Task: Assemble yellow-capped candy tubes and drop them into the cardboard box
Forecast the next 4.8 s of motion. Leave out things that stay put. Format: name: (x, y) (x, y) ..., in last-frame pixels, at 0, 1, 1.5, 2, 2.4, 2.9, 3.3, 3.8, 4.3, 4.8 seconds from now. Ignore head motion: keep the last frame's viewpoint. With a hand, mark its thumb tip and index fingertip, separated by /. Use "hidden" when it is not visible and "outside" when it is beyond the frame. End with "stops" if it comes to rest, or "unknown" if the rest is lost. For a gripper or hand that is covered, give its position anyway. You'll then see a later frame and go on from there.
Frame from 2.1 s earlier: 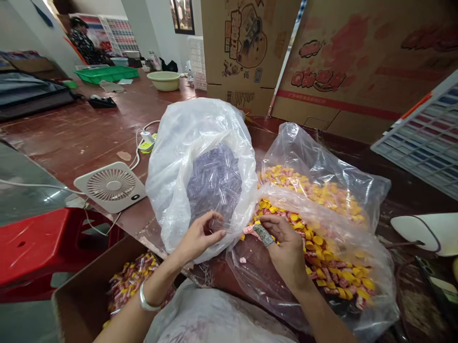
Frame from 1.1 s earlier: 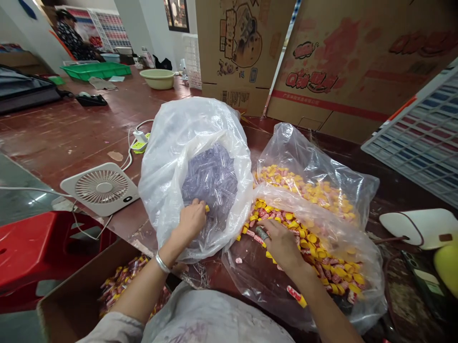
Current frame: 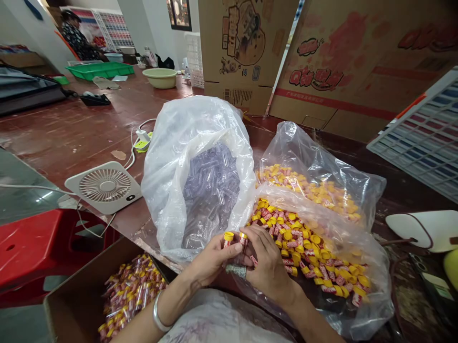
yellow-capped candy tube: (228, 237) (215, 244) (223, 246) hidden hidden hidden hidden hidden hidden hidden
yellow-capped candy tube: (243, 237) (226, 244) (230, 247) hidden hidden hidden hidden hidden hidden hidden
yellow-capped candy tube: hidden (247, 237) (237, 249) hidden hidden hidden hidden hidden hidden hidden
yellow-capped candy tube: hidden hidden hidden hidden (264, 250) (239, 242) (240, 244) (191, 220) (220, 247) (233, 242)
left hand: (248, 248)/(250, 251) (233, 257)/(232, 253) (244, 267)/(244, 251) unknown
right hand: (244, 251)/(238, 229) (257, 240)/(250, 232) (236, 264)/(232, 237) (280, 253)/(267, 247) (275, 257)/(260, 248) (249, 247)/(243, 238) (240, 257)/(234, 238) (255, 247)/(237, 236) (254, 245)/(244, 235) (246, 252)/(237, 232)

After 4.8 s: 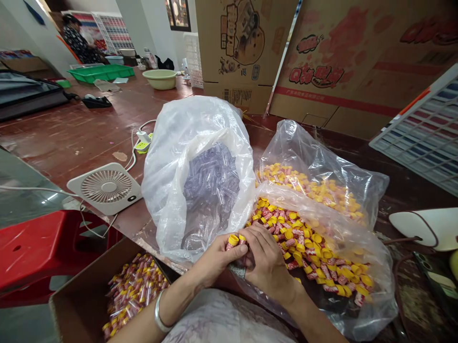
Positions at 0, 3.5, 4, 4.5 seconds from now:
open clear bag of yellow-capped candies: (313, 255) (303, 254) (299, 258) (297, 251)
loose clear bag of yellow-capped candies: (320, 176) (320, 176) (320, 176) (300, 179)
left hand: (251, 248)/(248, 255) (269, 248)/(285, 227) (302, 215)/(293, 215) (293, 234)/(288, 231)
right hand: (245, 251)/(236, 231) (348, 198)/(352, 214) (374, 178)/(370, 178) (306, 137)/(307, 142)

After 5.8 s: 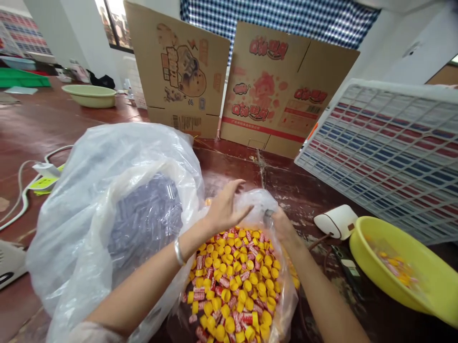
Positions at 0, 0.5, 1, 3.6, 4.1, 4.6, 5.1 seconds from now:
white plastic bag of clear tubes: (118, 229) (118, 229) (118, 229) hidden (141, 211) (136, 210) (111, 226)
open clear bag of yellow-capped candies: hidden (235, 280) (244, 271) (233, 272) stops
left hand: (254, 213)/(251, 192) (246, 199)/(238, 208) (194, 244)/(191, 223) unknown

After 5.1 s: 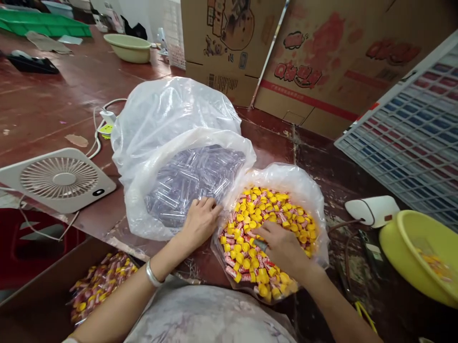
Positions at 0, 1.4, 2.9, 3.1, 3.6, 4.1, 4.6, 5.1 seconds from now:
yellow-capped candy tube: hidden (189, 247) (207, 276) (200, 275) hidden hidden hidden hidden
yellow-capped candy tube: hidden hidden (219, 266) (212, 272) hidden hidden hidden hidden
yellow-capped candy tube: hidden hidden hidden hidden hidden (240, 255) (223, 268) (175, 272)
left hand: (219, 214)/(220, 210) (192, 247)/(196, 244) (207, 269)/(222, 260) (205, 277)/(212, 268) (126, 280)/(128, 278) (200, 231)/(199, 222) (225, 275)/(231, 265) (177, 275)/(185, 269)
right hand: (266, 238)/(253, 234) (253, 238)/(242, 235) (218, 269)/(227, 267) (222, 268)/(228, 267) (239, 284)/(233, 283) (253, 259)/(244, 256) (233, 269)/(240, 266) (247, 250)/(244, 250)

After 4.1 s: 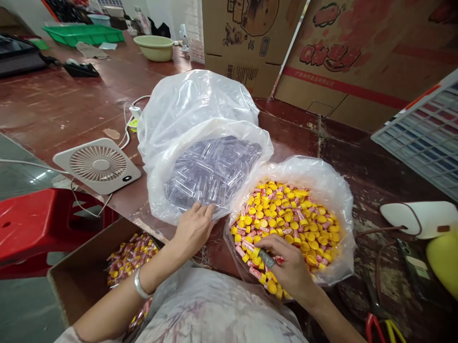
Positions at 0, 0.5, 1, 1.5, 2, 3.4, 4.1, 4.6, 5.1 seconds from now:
yellow-capped candy tube: (250, 248) (233, 258) (188, 255) hidden hidden hidden hidden hidden hidden
yellow-capped candy tube: hidden hidden hidden hidden (238, 240) (208, 222) (211, 245) (154, 256) hidden
yellow-capped candy tube: hidden hidden hidden hidden hidden (257, 230) (234, 246) (172, 262) hidden
left hand: (213, 220)/(212, 212) (234, 263)/(241, 256) (190, 258)/(197, 254) (182, 224)/(185, 224) (220, 245)/(224, 239) (204, 223)/(209, 218) (236, 251)/(237, 244) (173, 263)/(179, 259) unknown
right hand: (265, 253)/(255, 249) (243, 260)/(251, 258) (258, 244)/(255, 244) (278, 229)/(270, 226) (244, 242)/(243, 240) (263, 235)/(256, 228) (243, 247)/(250, 246) (253, 234)/(250, 231) (253, 228)/(245, 224)

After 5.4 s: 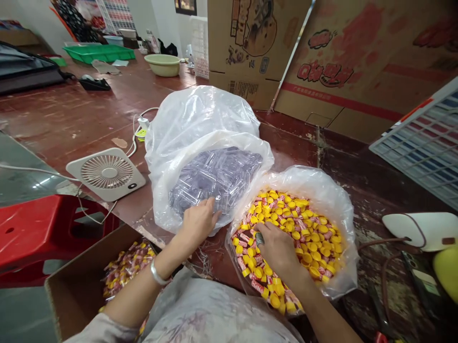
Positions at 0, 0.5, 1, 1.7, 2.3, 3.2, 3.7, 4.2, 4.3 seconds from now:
yellow-capped candy tube: hidden (247, 240) (236, 258) (225, 216) (223, 249) hidden hidden hidden hidden
yellow-capped candy tube: hidden hidden hidden hidden hidden hidden (245, 238) (229, 260) (230, 258)
left hand: (218, 211)/(213, 205) (225, 246)/(225, 242) (244, 264)/(242, 264) (222, 207)/(226, 207) (234, 246)/(242, 239) unknown
right hand: (267, 241)/(256, 233) (251, 243)/(252, 239) (244, 260)/(252, 263) (273, 232)/(262, 232) (248, 243)/(252, 245) (252, 234)/(244, 234) (252, 242)/(248, 238) (236, 259)/(245, 260) (237, 260)/(246, 262)

